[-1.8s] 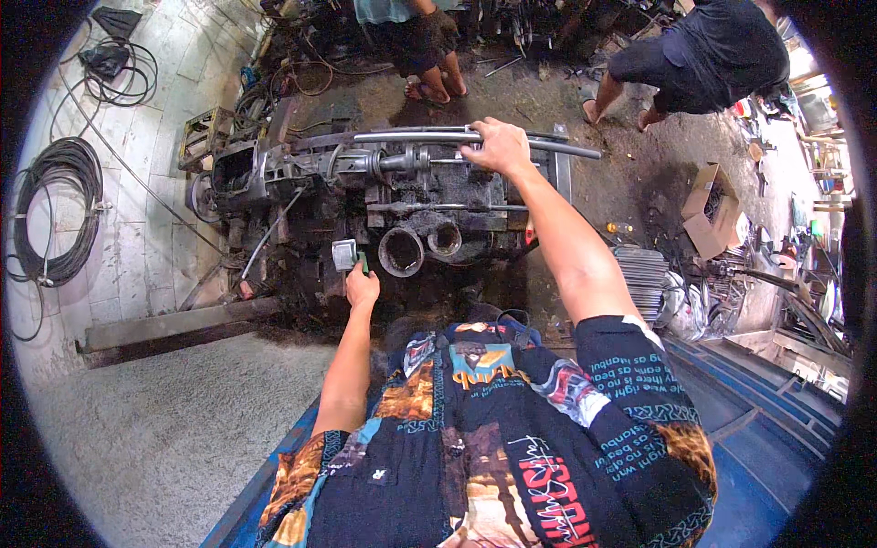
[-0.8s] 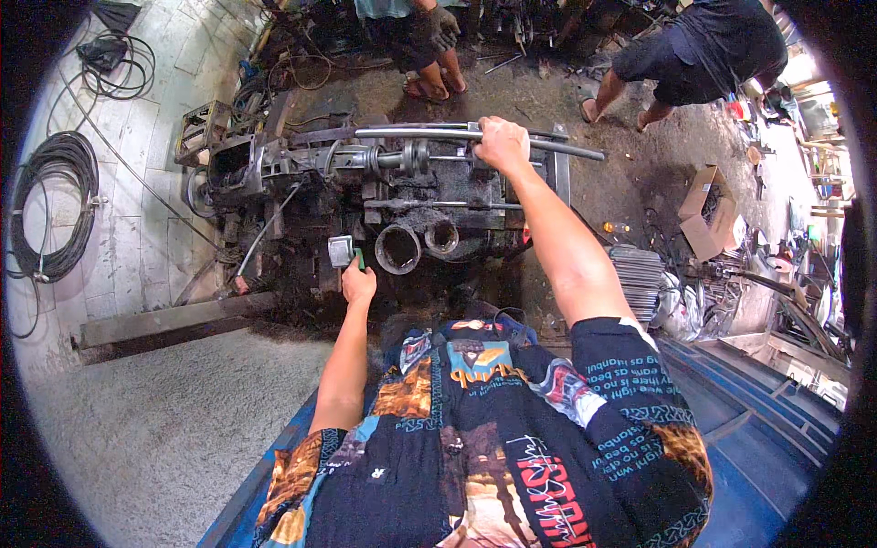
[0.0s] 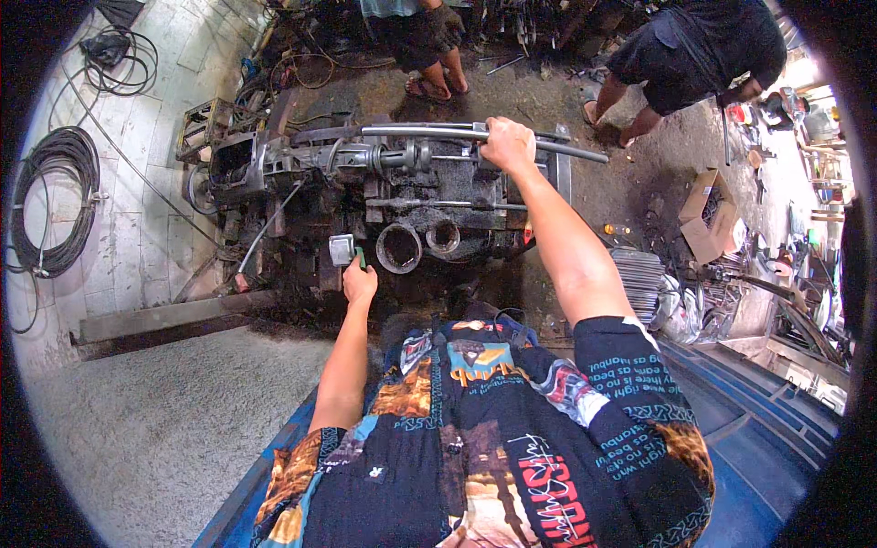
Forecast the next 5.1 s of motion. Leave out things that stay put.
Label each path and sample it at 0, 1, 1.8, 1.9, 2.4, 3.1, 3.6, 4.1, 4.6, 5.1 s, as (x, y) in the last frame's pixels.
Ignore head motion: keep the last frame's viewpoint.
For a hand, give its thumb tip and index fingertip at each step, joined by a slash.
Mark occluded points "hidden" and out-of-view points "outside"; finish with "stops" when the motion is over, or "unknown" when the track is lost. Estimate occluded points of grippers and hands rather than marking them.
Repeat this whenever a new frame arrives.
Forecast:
long steel pipe: (485, 136) (489, 136) (490, 136) (491, 136) (492, 137) (504, 137) (503, 135) (510, 137) stops
left hand: (369, 266)/(358, 254) (369, 266)/(359, 253) (369, 265)/(358, 253) (369, 266)/(359, 254) (369, 266)/(359, 254) (370, 263)/(360, 259) (381, 277)/(376, 277) (352, 275)/(344, 270) (438, 140)/(430, 108) (444, 136)/(432, 130)
right hand: (486, 141)/(492, 132) (489, 142)/(495, 133) (494, 142)/(497, 133) (496, 143)/(499, 132) (496, 144)/(500, 132) (511, 147)/(517, 134) (513, 145)/(521, 132) (519, 147)/(528, 141) (571, 158)/(578, 152) (580, 164)/(590, 162)

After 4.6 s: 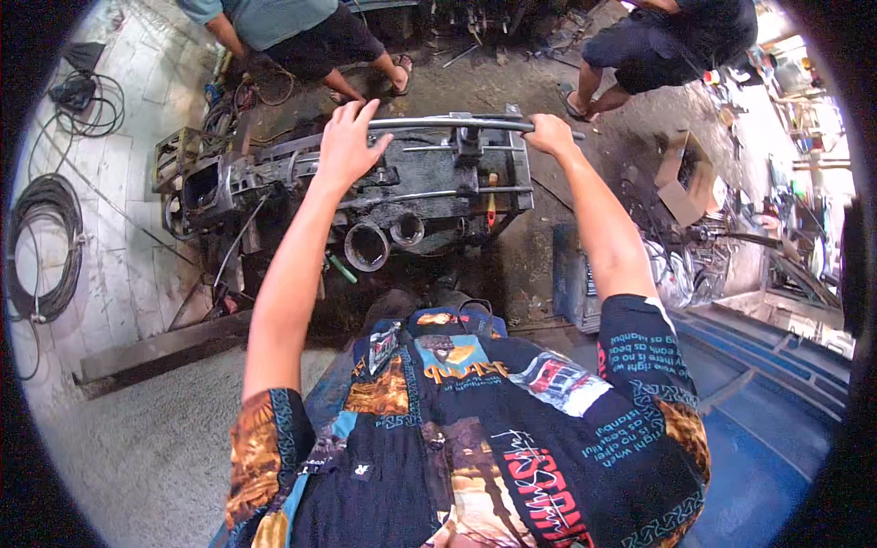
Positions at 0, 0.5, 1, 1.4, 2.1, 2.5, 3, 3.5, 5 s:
long steel pipe: (459, 123) (460, 124) (462, 127) (478, 127) (474, 124) (467, 125) (457, 132) (469, 139) (473, 126)
left hand: (384, 137)/(373, 109) (395, 133)/(384, 129) (388, 131)/(373, 135) (388, 136)/(375, 138) (385, 132)/(377, 130) (389, 146)/(377, 145) (435, 195)/(423, 205) (414, 258)/(414, 251) (409, 301)/(404, 296)
right hand: (526, 137)/(533, 130) (535, 142)/(546, 138) (528, 141)/(534, 137) (530, 138)/(534, 133) (533, 136)/(539, 129) (527, 125)/(531, 120) (481, 72)/(471, 68) (387, 106)/(395, 106) (483, 161)/(473, 143)

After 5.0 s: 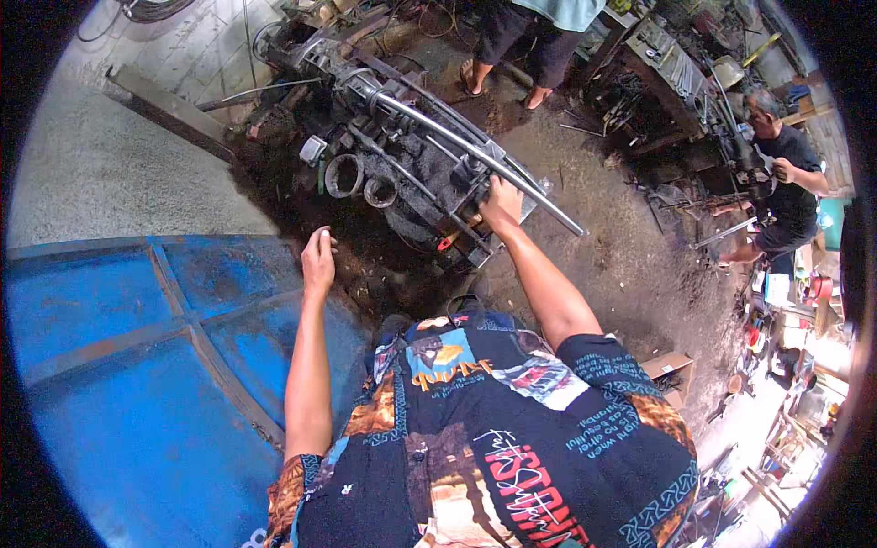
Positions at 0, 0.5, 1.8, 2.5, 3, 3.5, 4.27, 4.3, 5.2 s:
long steel pipe: (482, 156) (482, 156) (482, 156) (482, 156) (482, 156) (482, 156) (482, 156) (482, 156) (501, 187)
thin metal rod: (469, 170) (476, 181) (440, 190) (420, 183) (471, 170) (469, 181) (452, 209) (454, 211) (521, 249)
left hand: (325, 231)/(329, 227) (355, 222)/(352, 218) (396, 111)/(402, 92) (344, 117)/(349, 101) (372, 119)/(385, 108) (406, 151)/(417, 147) (435, 173)/(438, 174) (437, 174)/(440, 173) (466, 133)/(448, 129)
right hand: (487, 198)/(493, 179) (495, 205)/(498, 193) (435, 212)/(443, 207) (418, 202)/(417, 198) (468, 171)/(473, 162) (475, 185)/(480, 184) (461, 241)/(469, 233) (463, 242)/(470, 236) (523, 260)/(522, 259)

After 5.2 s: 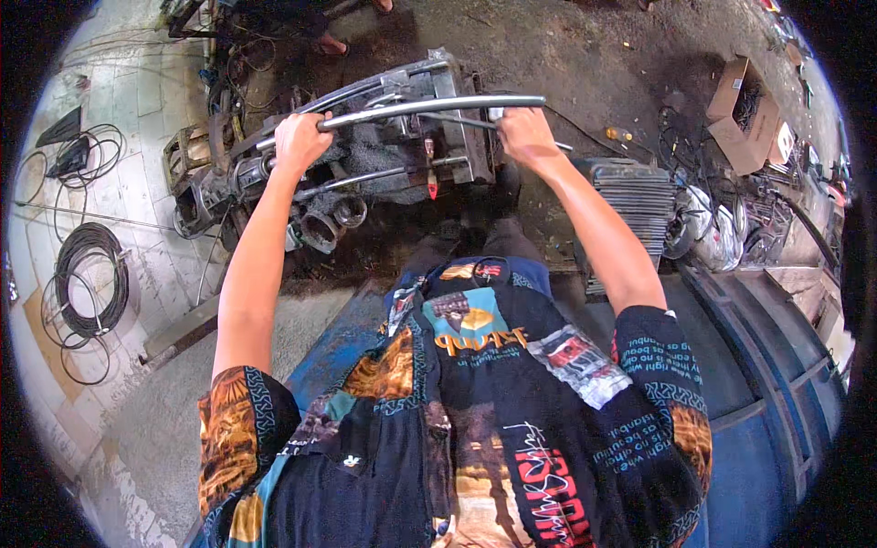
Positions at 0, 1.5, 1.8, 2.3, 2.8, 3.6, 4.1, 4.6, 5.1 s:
long steel pipe: (411, 107) (411, 99) (411, 99) (411, 99) (411, 99) (411, 99) (414, 93) (422, 78) (445, 106)
thin metal rod: (493, 126) (417, 113) (421, 113) (420, 113) (421, 112) (419, 112) (404, 117) stops
left hand: (331, 115)/(320, 129) (360, 136)/(361, 134) (374, 124)/(378, 126) (370, 124)/(375, 124) (373, 124)/(378, 123) (369, 120)/(372, 121) (339, 131)/(348, 129) (262, 163)/(277, 152) (261, 179)/(276, 169)
right hand: (506, 131)/(505, 131) (454, 116)/(446, 111) (455, 119)/(446, 111) (456, 119)/(448, 109) (491, 138)/(487, 123) (493, 146)/(489, 134) (483, 109)/(490, 78) (342, 123)/(355, 113) (410, 143)/(461, 147)

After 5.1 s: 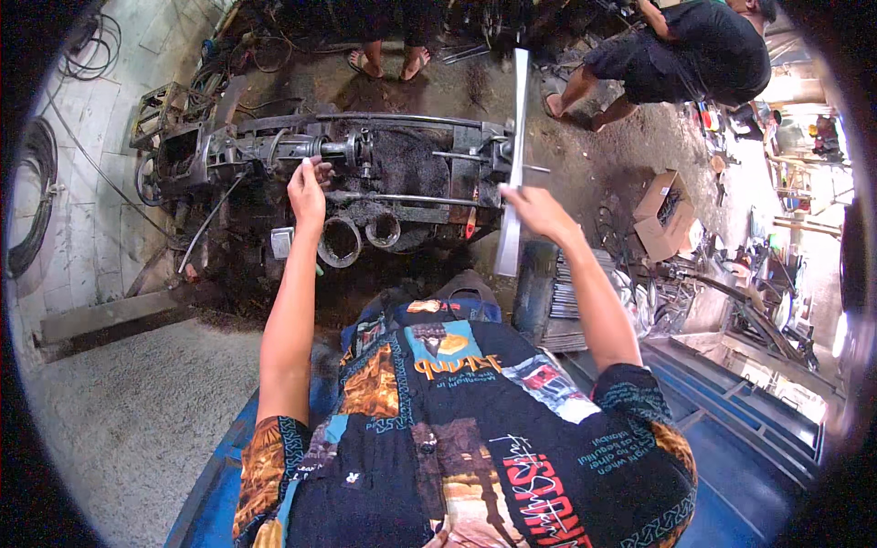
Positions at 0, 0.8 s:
long steel pipe: (517, 164) (495, 140)
left hand: (302, 161)/(318, 159) (464, 206)/(451, 186)
right hand: (500, 181)/(516, 199) (535, 91)/(527, 94)

